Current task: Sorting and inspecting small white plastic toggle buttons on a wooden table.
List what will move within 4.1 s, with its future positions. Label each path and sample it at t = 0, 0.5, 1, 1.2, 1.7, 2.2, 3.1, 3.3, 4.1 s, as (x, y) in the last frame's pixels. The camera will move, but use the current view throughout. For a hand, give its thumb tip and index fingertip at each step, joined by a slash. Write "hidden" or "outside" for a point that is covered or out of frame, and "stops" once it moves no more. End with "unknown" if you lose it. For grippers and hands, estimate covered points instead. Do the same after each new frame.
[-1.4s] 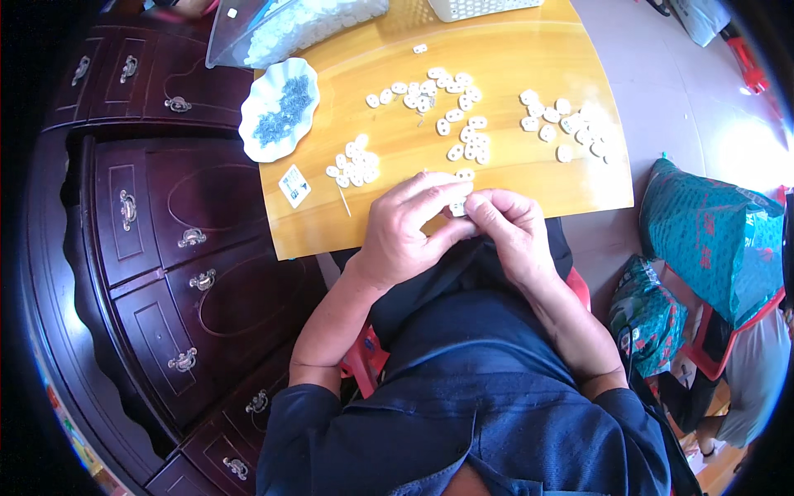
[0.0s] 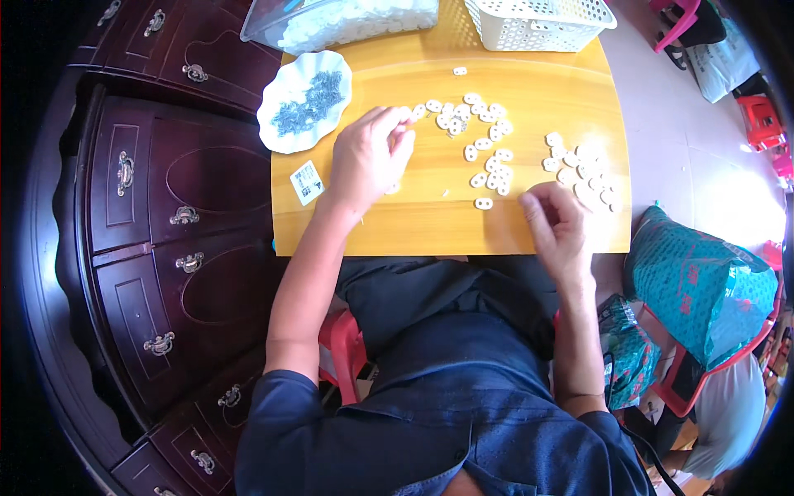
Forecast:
white plastic toggle insert: (459, 71) hidden hidden hidden hidden (494, 232) (491, 225) stops
left hand: (406, 132)/(408, 123) (454, 69)/(455, 67) (455, 69)/(452, 71) (455, 67)/(452, 70) (481, 187)/(486, 187) (479, 231)/(489, 228) (465, 216)/(469, 210) (469, 215)/(472, 202) (474, 223)/(479, 207)
right hand: (526, 199)/(532, 200) (481, 238)/(490, 240) (480, 236)/(488, 240) (479, 237)/(486, 241) (516, 210)/(500, 211) (504, 224)/(496, 226) (492, 228)/(490, 217) (492, 228)/(489, 217) (484, 229)/(484, 220)

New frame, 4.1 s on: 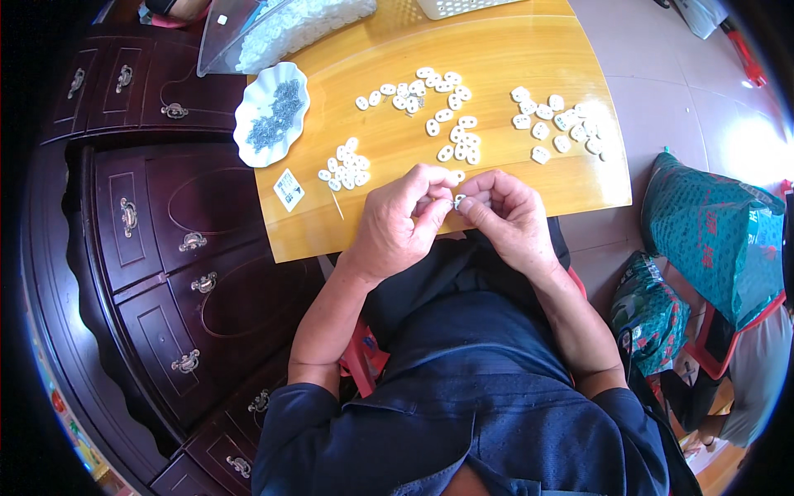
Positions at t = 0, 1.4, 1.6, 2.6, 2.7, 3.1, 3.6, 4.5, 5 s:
white oval two-hole toggle shell: (362, 103) (362, 103) (347, 110) (422, 183) (426, 185) (438, 196) (443, 196) (450, 201) (454, 198)
left hand: (446, 199)/(447, 182) (387, 155)/(385, 125) (359, 125)/(355, 98) (423, 191)/(425, 175) (427, 194)/(428, 177) (439, 203)/(440, 185) (443, 204)/(444, 183) (449, 210)/(455, 190) (472, 219)/(460, 172)

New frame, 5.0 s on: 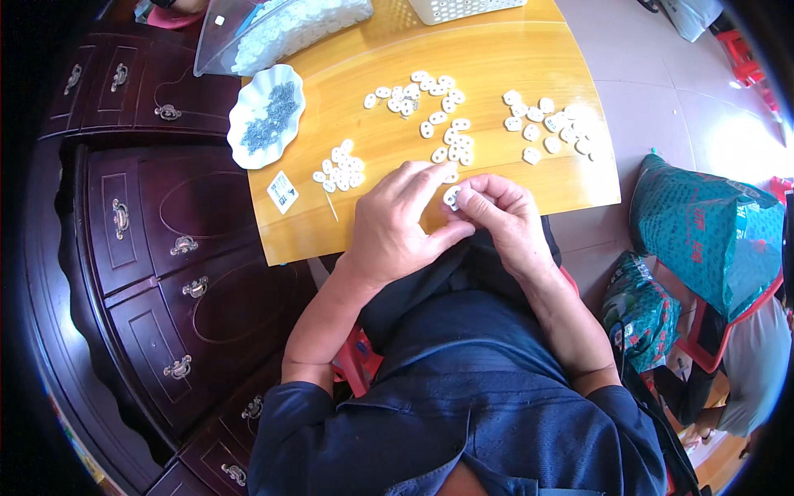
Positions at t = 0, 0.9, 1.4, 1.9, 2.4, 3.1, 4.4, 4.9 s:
white oval two-hole toggle shell: (450, 196) (455, 202) (466, 199) (536, 158) (543, 159) stops
white plastic toggle insert: hidden hidden hidden hidden hidden (473, 175) (465, 193) (464, 196)
left hand: (467, 218)/(455, 171) (457, 209)/(458, 186) (466, 204)/(462, 183) (405, 88)/(399, 79) (411, 83)/(406, 83) (454, 162)/(453, 158) (455, 189)/(451, 186) (382, 76)/(378, 75)
right hand: (464, 190)/(453, 195) (467, 192)/(456, 206) (480, 186)/(467, 197) (539, 155)/(542, 161) (544, 155)/(549, 151) (480, 174)/(474, 172) (468, 193)/(468, 192) (471, 196)/(473, 199)

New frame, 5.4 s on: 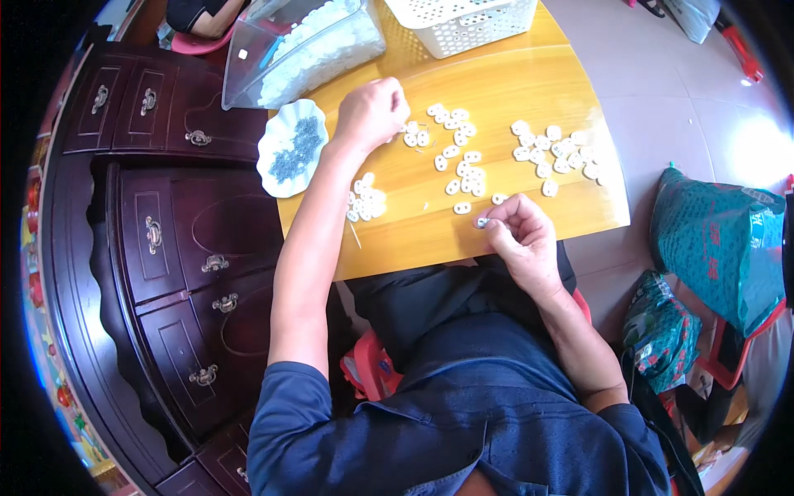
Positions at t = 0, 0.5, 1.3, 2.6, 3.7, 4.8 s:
white plastic toggle insert: (483, 222) (475, 224) (469, 230) (474, 229) (478, 226) (527, 206)
white oval two-hole toggle shell: (499, 198) (499, 198) (499, 198) (499, 198) (499, 198) (476, 218)
left hand: (401, 101)/(398, 102) (434, 198)/(435, 193) (461, 219)/(463, 214) (468, 218)/(468, 221) (469, 210)/(473, 207) (476, 222)/(480, 208)
right hand: (488, 221)/(490, 223) (481, 224)/(478, 212) (474, 228)/(481, 223) (478, 229)/(487, 226) (484, 225)/(493, 222) (535, 204)/(542, 199)

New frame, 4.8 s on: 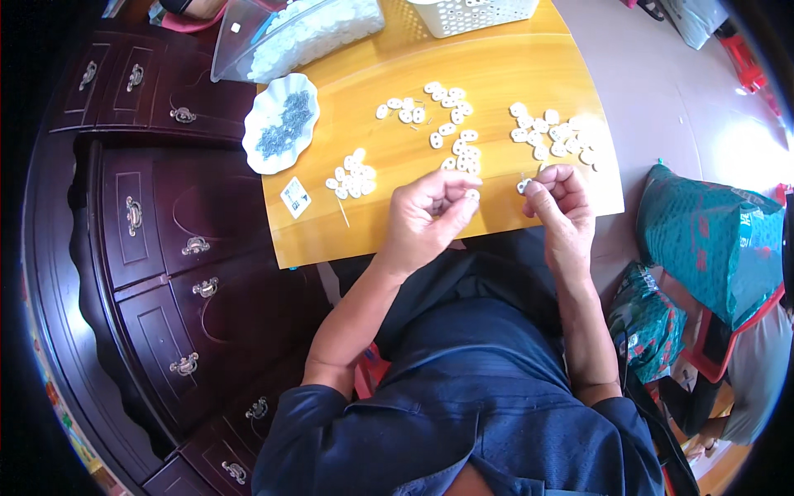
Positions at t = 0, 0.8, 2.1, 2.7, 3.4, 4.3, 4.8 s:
white plastic toggle insert: (524, 186) (466, 208) (462, 210) (457, 218) (460, 220) (465, 217) (466, 216)
white oval two-hole toggle shell: (471, 196) (434, 195) (436, 195) (443, 205) (443, 205) (426, 196) (423, 203)
left hand: (471, 201)/(475, 187) (435, 203)/(438, 187) (437, 204)/(440, 182) (442, 213)/(450, 190) (442, 213)/(451, 192) (428, 197)/(440, 187) (425, 207)/(436, 197)
right hand: (532, 185)/(538, 180) (472, 205)/(478, 196) (467, 208)/(472, 198) (462, 217)/(468, 208) (465, 217)/(471, 210) (471, 215)/(476, 207) (471, 212)/(477, 205)

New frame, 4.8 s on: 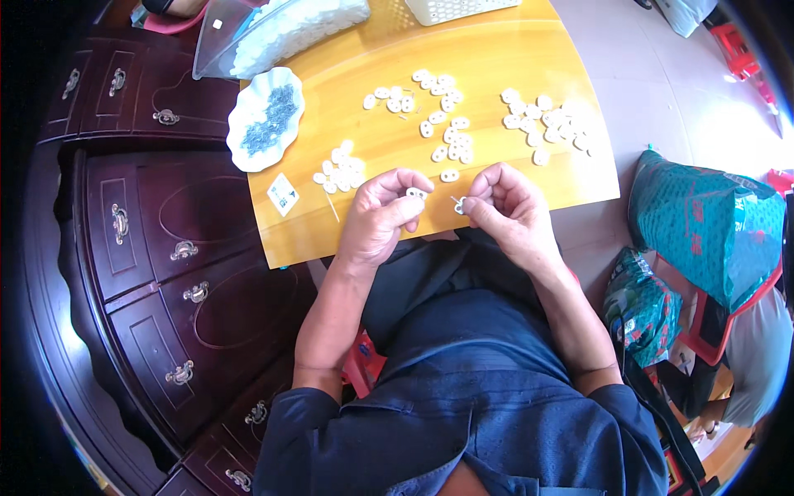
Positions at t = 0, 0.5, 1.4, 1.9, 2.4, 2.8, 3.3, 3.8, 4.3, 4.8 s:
white oval two-hole toggle shell: (416, 193) (426, 191) (425, 185) (435, 191) (441, 194) (449, 198) (453, 195) (454, 185) stops
left hand: (418, 198)/(429, 187) (429, 196)/(438, 188) (418, 181)/(427, 172) (427, 186)/(435, 179) (434, 190)/(442, 181) (442, 195)/(450, 186) (448, 198)/(455, 185) (461, 203)/(461, 172) stops
right hand: (466, 202)/(472, 194) (464, 199)/(470, 193) (463, 201)/(468, 195) (458, 204)/(463, 198) (460, 203)/(465, 197) (459, 202)/(464, 196) (462, 200)/(467, 194) (468, 192)/(474, 186) (473, 184)/(475, 179) (472, 185)/(475, 181)

